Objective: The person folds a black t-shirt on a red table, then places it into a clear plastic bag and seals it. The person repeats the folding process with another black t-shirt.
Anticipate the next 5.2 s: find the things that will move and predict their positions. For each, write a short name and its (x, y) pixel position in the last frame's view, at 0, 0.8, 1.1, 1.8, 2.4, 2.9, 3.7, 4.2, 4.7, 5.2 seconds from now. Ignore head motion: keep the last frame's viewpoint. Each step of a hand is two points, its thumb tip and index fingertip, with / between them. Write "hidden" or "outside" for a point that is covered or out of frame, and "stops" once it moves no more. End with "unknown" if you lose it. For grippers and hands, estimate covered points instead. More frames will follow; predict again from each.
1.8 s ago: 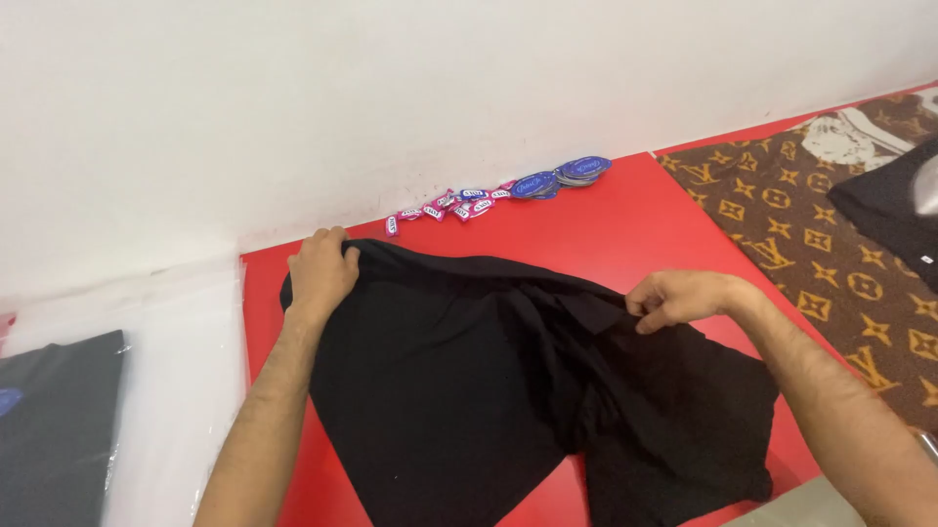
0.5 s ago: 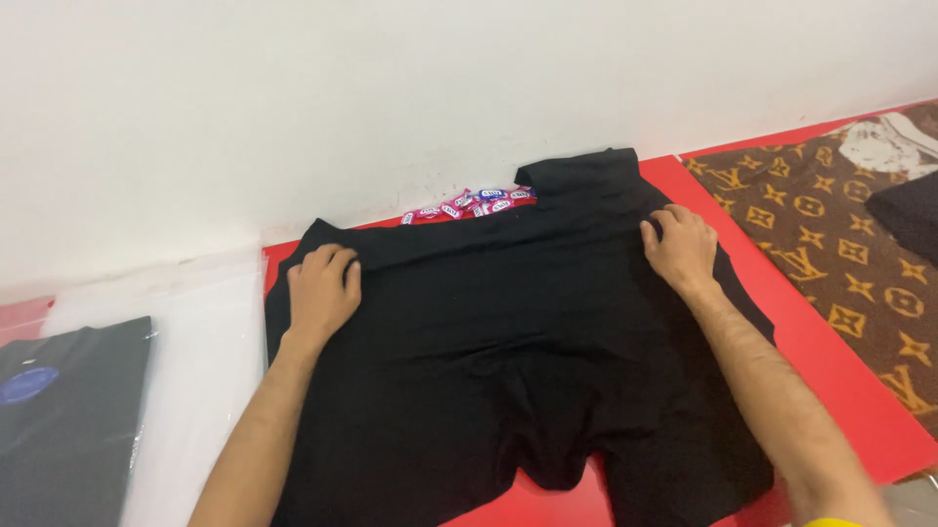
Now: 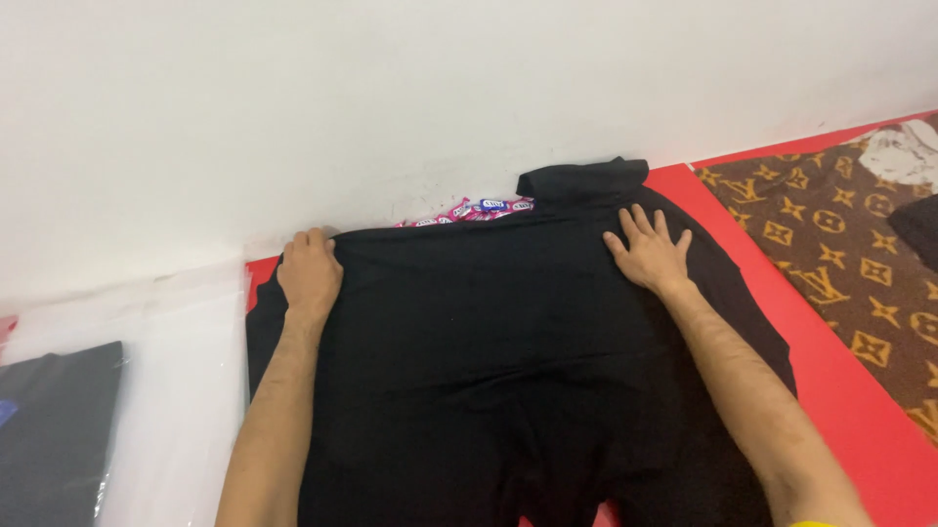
black t-shirt: (506, 359) (493, 372) (505, 370) (497, 397) (501, 388) (530, 373) (498, 388) (513, 397) (509, 385) (501, 403)
left hand: (328, 240)/(320, 244) (396, 370)/(378, 335) (397, 372)/(378, 335) outside/(391, 458) (404, 377)/(380, 347) (381, 269)/(348, 255) (374, 435)/(363, 388) (419, 428)/(400, 381) (443, 477)/(426, 417) outside/(406, 500)
right hand: (609, 232)/(622, 213) (629, 314)/(643, 281) (634, 318)/(658, 274) (698, 487)/(730, 421) (725, 382)/(756, 360) (618, 234)/(635, 217) (718, 344)/(727, 316) (656, 311)/(669, 281) (635, 387)/(647, 338) (778, 446)/(792, 403)

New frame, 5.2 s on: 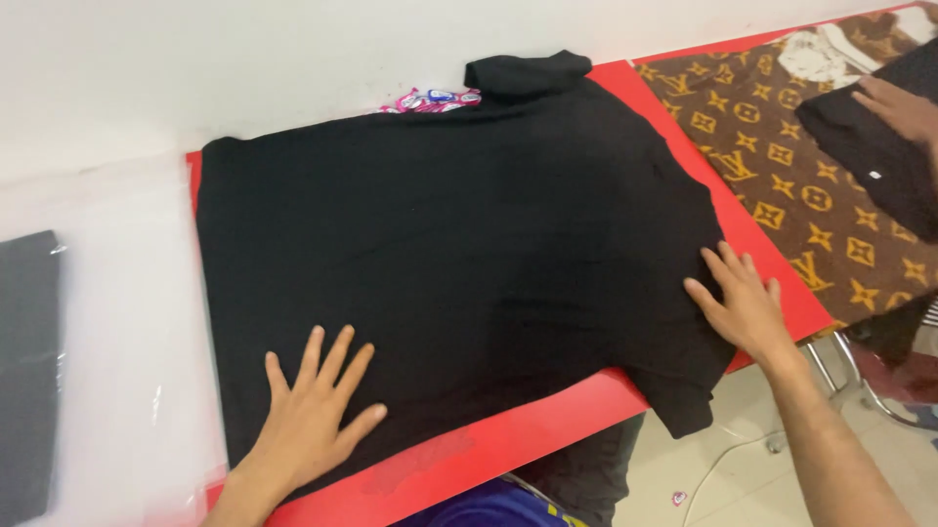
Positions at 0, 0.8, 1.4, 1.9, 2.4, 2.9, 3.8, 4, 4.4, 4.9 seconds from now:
black t-shirt: (454, 263) (452, 252) (442, 201) (455, 193) (466, 195) (451, 215) (444, 217) (448, 220) (449, 223) (436, 230)
left hand: (382, 409)/(371, 347) (260, 412)/(269, 396) (244, 295)/(204, 249) (246, 305)/(207, 256) (246, 318)/(209, 278) (225, 347)/(219, 297) (243, 332)/(210, 278) (272, 283)/(262, 247) (295, 275)/(293, 276) (523, 149)/(502, 131)
right hand: (688, 283)/(702, 251) (739, 307)/(708, 291) (660, 198)/(676, 170) (685, 211)/(699, 225) (692, 209)/(704, 222) (692, 212)/(714, 225) (712, 215)/(726, 201) (668, 174)/(677, 176) (594, 150)/(600, 134) (592, 125)/(593, 108)

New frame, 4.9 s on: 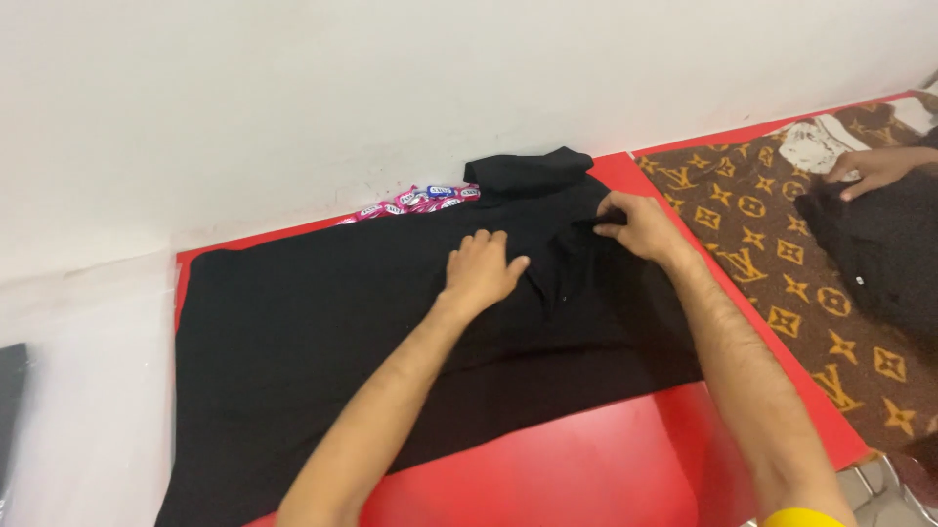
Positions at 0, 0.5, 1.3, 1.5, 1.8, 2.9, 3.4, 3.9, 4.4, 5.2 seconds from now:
black t-shirt: (432, 337) (435, 330) (428, 331) (427, 329) (429, 336) (464, 335) (462, 330) (473, 376) (464, 389) (458, 375)
left hand: (523, 262)/(501, 240) (525, 250)/(520, 239) (576, 370)/(582, 365) (598, 384)/(593, 350) (593, 373)/(583, 334) (358, 452)/(344, 397) (238, 426)/(220, 423) outside/(288, 464) (235, 354)/(238, 318) (219, 311)/(222, 299)
right hand: (594, 230)/(594, 212) (597, 227)/(598, 211) (675, 363)/(668, 349) (652, 363)/(652, 335) (600, 350)/(606, 312) (585, 372)/(583, 321) (588, 370)/(583, 319) (604, 409)/(597, 353) (617, 243)/(625, 235) (597, 162)/(610, 156)

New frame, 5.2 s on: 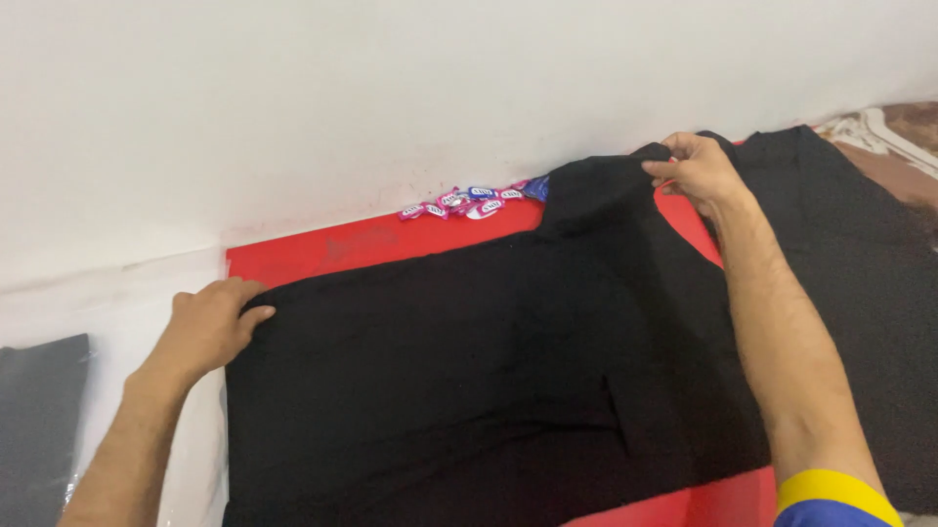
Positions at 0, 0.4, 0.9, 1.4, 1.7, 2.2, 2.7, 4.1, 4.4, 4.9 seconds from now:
black t-shirt: (498, 381) (528, 419) (536, 396) (527, 423) (521, 417) (590, 399) (578, 378) (536, 398) (523, 405) (527, 411)
left hand: (265, 310)/(267, 298) (253, 424)/(277, 403) (244, 435)/(263, 421) (337, 448)/(346, 397) (610, 396)/(622, 339) (728, 323)/(725, 314) (717, 391)/(717, 379) (697, 427)/(696, 363) (663, 390)/(662, 364) (649, 401)/(657, 378)
right hand: (643, 166)/(657, 159) (751, 343)/(756, 332) (751, 308)/(746, 295) (743, 389)/(747, 371) (742, 393)/(749, 384) (770, 290)/(755, 254) (749, 244)/(743, 234) (724, 312)/(713, 302) (729, 449)/(717, 383) (751, 384)/(746, 368)

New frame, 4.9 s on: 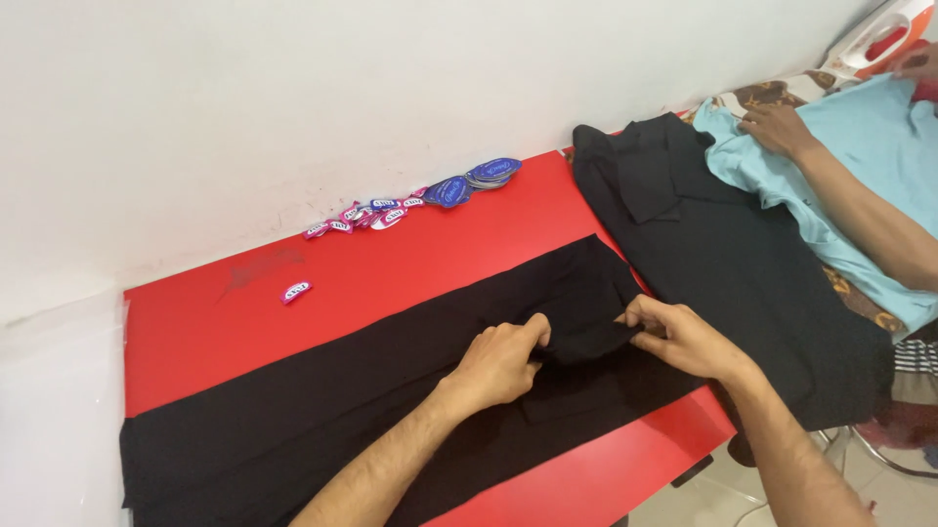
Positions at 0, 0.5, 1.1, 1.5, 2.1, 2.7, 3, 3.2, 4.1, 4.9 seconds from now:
left hand: (534, 368)/(540, 347) (544, 370)/(570, 342) (504, 306)/(503, 275) (520, 332)/(525, 306) (515, 336)/(510, 299) (525, 323)/(513, 292) (531, 354)/(518, 313) (512, 368)/(498, 327) (189, 424)/(158, 392) outside
right hand: (628, 341)/(621, 327) (634, 368)/(627, 362) (608, 276)/(600, 261) (595, 303)/(589, 267) (610, 321)/(604, 275) (590, 292)/(603, 259) (538, 322)/(549, 282) (544, 324)/(551, 282) (494, 320)/(494, 281) (182, 437)/(154, 415)

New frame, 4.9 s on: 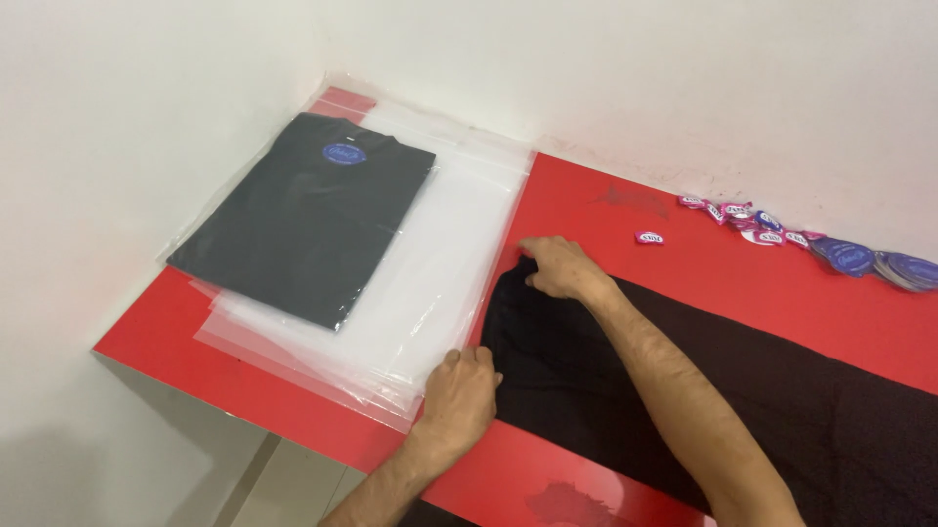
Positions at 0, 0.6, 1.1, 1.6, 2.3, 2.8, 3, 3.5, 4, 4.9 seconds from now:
black t-shirt: (747, 425) (822, 451) (816, 453) (810, 452) (792, 444) (691, 394) (674, 382) (771, 394) (749, 416) (751, 405)
left hand: (495, 376)/(482, 370) (549, 419)/(604, 362) (562, 426)/(617, 399) (560, 387)/(556, 347) (561, 427)/(580, 418) (468, 351)/(481, 341) (471, 319)/(472, 308) (873, 493)/(925, 492) outside outside/(830, 459)
right hand: (531, 281)/(521, 252) (637, 295)/(610, 282) (597, 277)/(599, 252) (557, 291)/(578, 257) (563, 306)/(553, 319) (509, 253)/(499, 239) (526, 220)/(510, 196) (870, 361)/(852, 304) (871, 408)/(863, 364) (882, 378)/(910, 348)

